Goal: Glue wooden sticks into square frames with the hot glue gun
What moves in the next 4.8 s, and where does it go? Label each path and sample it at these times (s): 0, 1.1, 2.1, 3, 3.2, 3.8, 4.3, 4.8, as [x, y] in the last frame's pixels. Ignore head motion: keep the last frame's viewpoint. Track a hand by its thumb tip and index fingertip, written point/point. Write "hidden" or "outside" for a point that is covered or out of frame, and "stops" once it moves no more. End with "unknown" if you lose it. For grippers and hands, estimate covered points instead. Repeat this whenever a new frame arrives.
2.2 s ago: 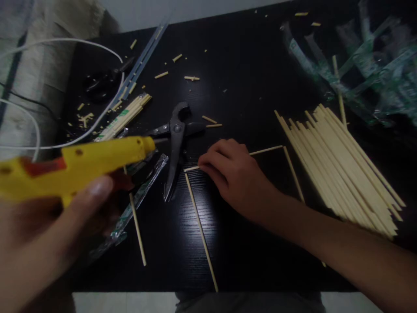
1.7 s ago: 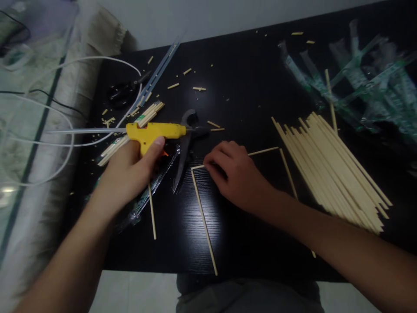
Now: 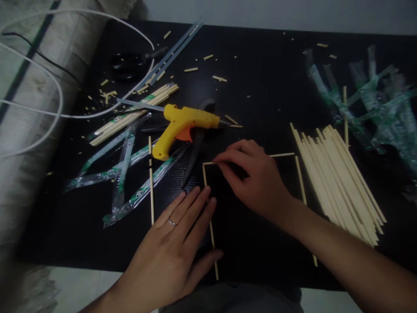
left hand: [217, 246]/[217, 202] [221, 247]/[216, 204] [184, 163]/[171, 169] [210, 245]/[217, 210] [212, 245]/[216, 203] [213, 241]/[217, 203] [211, 240]/[221, 212] [212, 240]/[219, 210]
right hand: [224, 162]/[214, 163] [223, 163]/[213, 163] [221, 163]/[213, 163] [222, 162]/[213, 162] [222, 163]/[213, 162] [223, 162]/[214, 163] [221, 165]/[206, 162] [220, 163]/[205, 165]

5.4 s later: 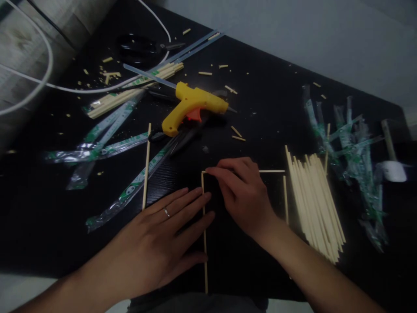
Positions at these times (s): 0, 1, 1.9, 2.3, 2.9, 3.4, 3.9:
left hand: [204, 248]/[214, 218] [204, 249]/[214, 217] [203, 246]/[214, 216] [201, 241]/[215, 215] [197, 236]/[216, 216] [198, 238]/[218, 216] [194, 233]/[215, 211]

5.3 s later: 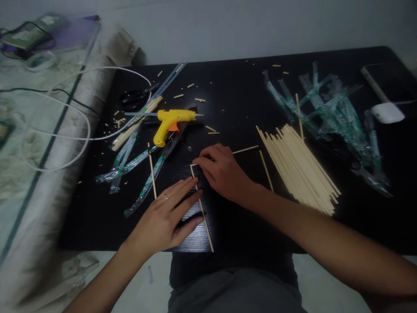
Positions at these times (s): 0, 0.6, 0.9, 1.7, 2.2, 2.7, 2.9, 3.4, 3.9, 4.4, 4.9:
left hand: [199, 216]/[203, 194] [201, 216]/[202, 193] [202, 215]/[203, 193] [202, 215]/[204, 193] [202, 215]/[203, 193] [202, 216]/[203, 193] [202, 216]/[204, 193] [202, 216]/[203, 193] [197, 215]/[201, 190] [193, 208]/[199, 192] [166, 164]/[167, 156]
right hand: [203, 163]/[194, 164] [202, 164]/[193, 166] [202, 164]/[193, 166] [202, 164]/[193, 167] [202, 164]/[192, 166] [202, 164]/[192, 167] [202, 164]/[193, 166] [201, 165]/[193, 166] [202, 161]/[192, 160] [214, 147]/[210, 147] [269, 178]/[267, 175]

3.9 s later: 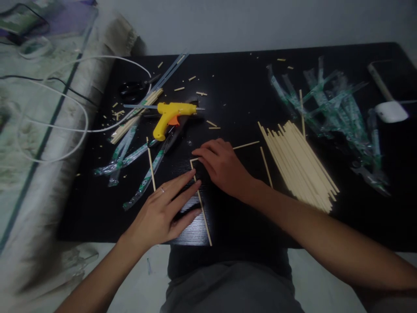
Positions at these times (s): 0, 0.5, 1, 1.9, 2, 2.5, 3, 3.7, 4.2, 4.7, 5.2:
yellow hot glue gun: [172, 114] [172, 114] [172, 114] [161, 102] [135, 82] [169, 173] [177, 177] [180, 181] [180, 181] [180, 188] [181, 190]
thin wooden stick: [272, 186] [272, 186] [274, 190] [289, 198] [290, 203] [261, 206] [277, 215] [278, 218] [275, 220] [271, 194] [269, 194]
left hand: [196, 209]/[201, 184] [192, 203]/[198, 187] [165, 157]/[167, 150] [148, 117]/[146, 126] [136, 120]/[133, 113] [181, 188]/[183, 183] [179, 180]/[188, 192] [183, 185]/[188, 198] [183, 185]/[188, 198] [181, 194]/[185, 205] [181, 195]/[181, 209]
right hand: [201, 156]/[192, 155] [214, 142]/[210, 141] [268, 175]/[267, 172] [282, 188]/[271, 185] [278, 195]/[267, 190] [262, 209]/[251, 209] [267, 195]/[260, 202] [272, 197]/[266, 202] [264, 208]/[262, 209] [291, 185]/[280, 185] [287, 185]/[278, 185]

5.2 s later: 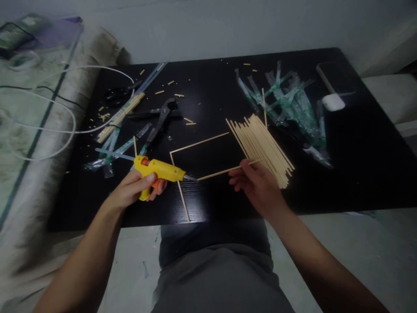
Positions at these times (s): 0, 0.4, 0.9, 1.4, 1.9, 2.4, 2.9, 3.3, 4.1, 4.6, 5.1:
yellow hot glue gun: [156, 172] [156, 173] [140, 129] [149, 119] stops
thin wooden stick: [228, 170] [228, 171] [225, 179] [213, 176] [220, 180] [224, 206] [226, 206] [226, 205] [224, 200] stops
left hand: [155, 175]/[160, 191] [159, 176]/[162, 189] [151, 136]/[149, 148] [148, 117]/[143, 134] [138, 140]/[136, 139] [178, 211]/[186, 203] [183, 215]/[189, 210] stops
right hand: [240, 161]/[240, 165] [240, 162]/[240, 166] [232, 171]/[234, 173] [248, 176]/[232, 179] [224, 188]/[221, 179] [229, 207]/[219, 206] [230, 206]/[219, 205] [231, 205]/[218, 204] [202, 215]/[199, 217] [203, 214]/[198, 218] [201, 216]/[196, 220]

